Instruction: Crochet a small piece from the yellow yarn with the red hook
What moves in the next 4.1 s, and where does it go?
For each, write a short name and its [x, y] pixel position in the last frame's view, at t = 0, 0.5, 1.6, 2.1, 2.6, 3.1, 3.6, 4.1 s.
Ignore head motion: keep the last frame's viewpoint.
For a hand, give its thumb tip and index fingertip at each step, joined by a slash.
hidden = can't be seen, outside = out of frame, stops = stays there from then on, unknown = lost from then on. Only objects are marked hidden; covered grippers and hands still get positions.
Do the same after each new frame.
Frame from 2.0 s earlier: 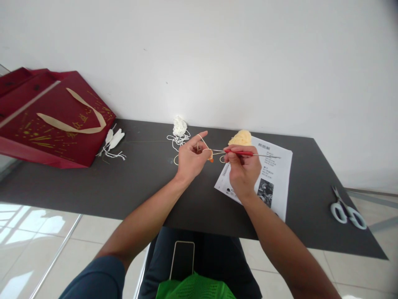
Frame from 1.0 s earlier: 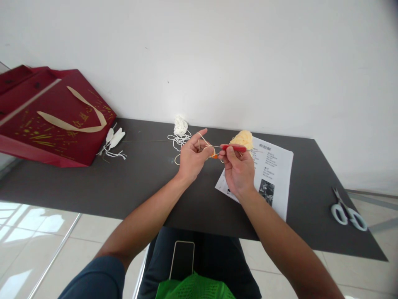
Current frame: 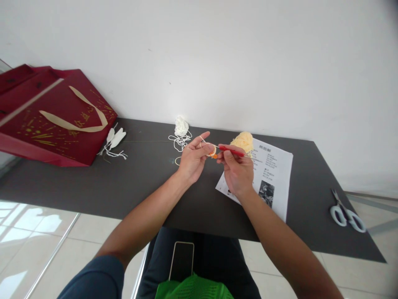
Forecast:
red crochet hook: [231, 150] [239, 146] [244, 147] [233, 149] [232, 151] [233, 151] [244, 152] [242, 153]
left hand: [215, 146]/[209, 133] [217, 149]/[212, 134] [211, 155]/[216, 143] [218, 151]/[215, 135] [218, 152]/[214, 134] [218, 153]/[213, 136] stops
right hand: [225, 150]/[225, 147] [235, 144]/[231, 144] [239, 147]/[240, 148] [229, 147]/[229, 147] [224, 150]/[227, 150] [226, 149]/[229, 150] [231, 150]/[239, 151] [230, 152]/[237, 151]

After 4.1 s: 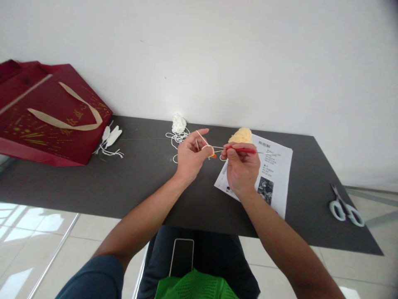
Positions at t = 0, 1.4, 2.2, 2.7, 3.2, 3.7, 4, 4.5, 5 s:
red crochet hook: [241, 149] [226, 161] [238, 155] [244, 145] [233, 146] [233, 149] [224, 163] [236, 145] [244, 144]
right hand: [228, 148]/[236, 148] [214, 157]/[216, 153] [225, 153]/[226, 153] [231, 145]/[238, 146] [227, 144]/[229, 144] [223, 148]/[225, 146] [213, 160]/[214, 153] [227, 145]/[228, 143] [233, 144]/[238, 144]

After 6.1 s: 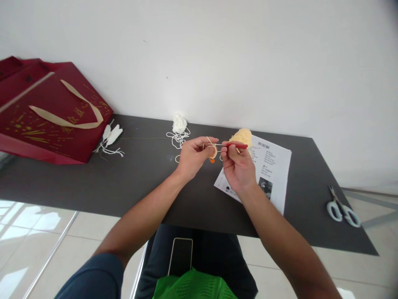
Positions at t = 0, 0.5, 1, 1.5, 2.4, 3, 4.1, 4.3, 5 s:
red crochet hook: [236, 145] [231, 147] [236, 147] [242, 149] [224, 166] [234, 149] [244, 145] [239, 144] [233, 147]
left hand: [219, 149]/[218, 141] [214, 149]/[208, 129] [213, 148]/[208, 130] [213, 148]/[207, 130] [211, 144]/[203, 132] [215, 146]/[209, 131] [214, 151]/[211, 133] [215, 149]/[212, 135] [216, 147]/[210, 127]
right hand: [231, 143]/[231, 143] [225, 146]/[226, 145] [228, 146]/[231, 146] [230, 148]/[236, 147] [215, 163]/[215, 158] [225, 148]/[228, 146] [234, 144]/[237, 144] [232, 142]/[232, 143] [227, 146]/[227, 145]

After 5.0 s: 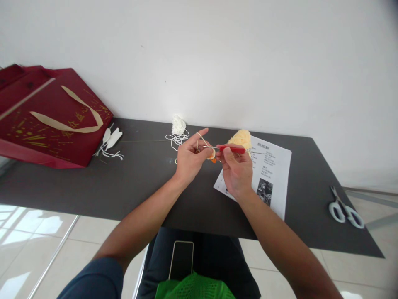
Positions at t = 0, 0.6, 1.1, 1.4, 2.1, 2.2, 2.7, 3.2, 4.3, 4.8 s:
red crochet hook: [231, 149] [224, 163] [235, 149] [241, 147] [243, 147] [243, 147] [238, 147] [229, 149] [237, 156] [220, 166]
small crochet piece with orange stitch marker: [212, 154] [207, 152] [211, 154] [211, 154] [206, 159] [206, 159] [205, 159] [211, 156] [209, 154] [207, 149]
left hand: [214, 150]/[208, 129] [211, 143]/[207, 133] [215, 150]/[209, 133] [214, 150]/[209, 132] [211, 154]/[214, 136] [210, 155]/[215, 138] [212, 155]/[214, 148] [213, 150]/[209, 131] [208, 149]/[205, 134] [209, 146]/[202, 133]
right hand: [225, 148]/[225, 147] [213, 159]/[215, 153] [229, 147]/[231, 147] [233, 145]/[236, 147] [237, 146]/[239, 147] [237, 145]/[239, 147] [234, 143]/[235, 147] [225, 146]/[225, 147] [226, 154]/[230, 152] [211, 164]/[211, 159]

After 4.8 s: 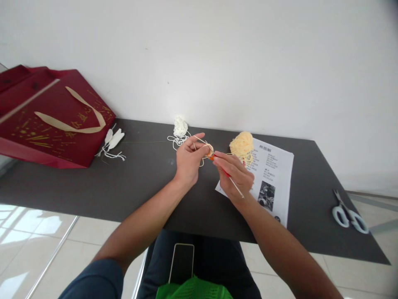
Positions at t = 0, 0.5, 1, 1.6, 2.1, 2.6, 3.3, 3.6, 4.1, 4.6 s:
red crochet hook: [223, 168] [238, 155] [245, 155] [237, 149] [235, 150] [232, 157] [237, 150] [243, 150] stops
small crochet piece with orange stitch marker: [209, 151] [214, 156] [212, 159] [214, 158] [214, 156] [214, 155] [212, 155] [213, 156] [209, 158] [205, 160]
left hand: [211, 147]/[204, 135] [219, 152]/[214, 137] [213, 154]/[211, 134] [216, 154]/[215, 143] [217, 150]/[211, 135] [217, 149]/[210, 132] [217, 149]/[209, 133] [216, 149]/[209, 132] [213, 153]/[212, 135] [210, 157]/[215, 142]
right hand: [214, 166]/[214, 160] [229, 154]/[232, 152] [233, 153]/[235, 153] [233, 146]/[231, 148] [231, 147]/[230, 148] [225, 155]/[225, 150] [230, 149]/[232, 149] [235, 148]/[238, 149] stops

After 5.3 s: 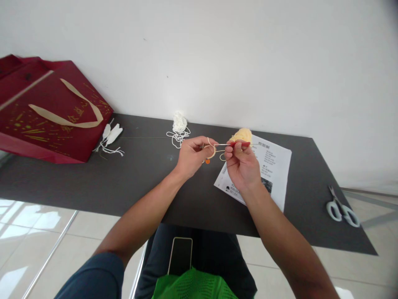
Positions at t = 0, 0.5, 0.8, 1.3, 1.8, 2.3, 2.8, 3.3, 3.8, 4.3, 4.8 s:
red crochet hook: [239, 145] [230, 146] [230, 146] [238, 147] [242, 149] [240, 153] [224, 161] [232, 152] [241, 151] [245, 145] [235, 144]
left hand: [217, 149]/[216, 145] [215, 146]/[210, 128] [213, 149]/[209, 131] [214, 147]/[210, 131] [212, 147]/[209, 131] [211, 147]/[208, 132] [209, 144]/[203, 132] [214, 144]/[210, 131] [213, 148]/[208, 131] [213, 148]/[210, 130] [214, 145]/[208, 129]
right hand: [236, 141]/[235, 143] [225, 144]/[225, 143] [227, 144]/[227, 145] [231, 145]/[234, 146] [233, 147]/[236, 148] [230, 151]/[234, 150] [216, 159]/[215, 154] [223, 150]/[224, 148] [231, 149]/[234, 149] [236, 144]/[240, 146] [231, 143]/[231, 143]

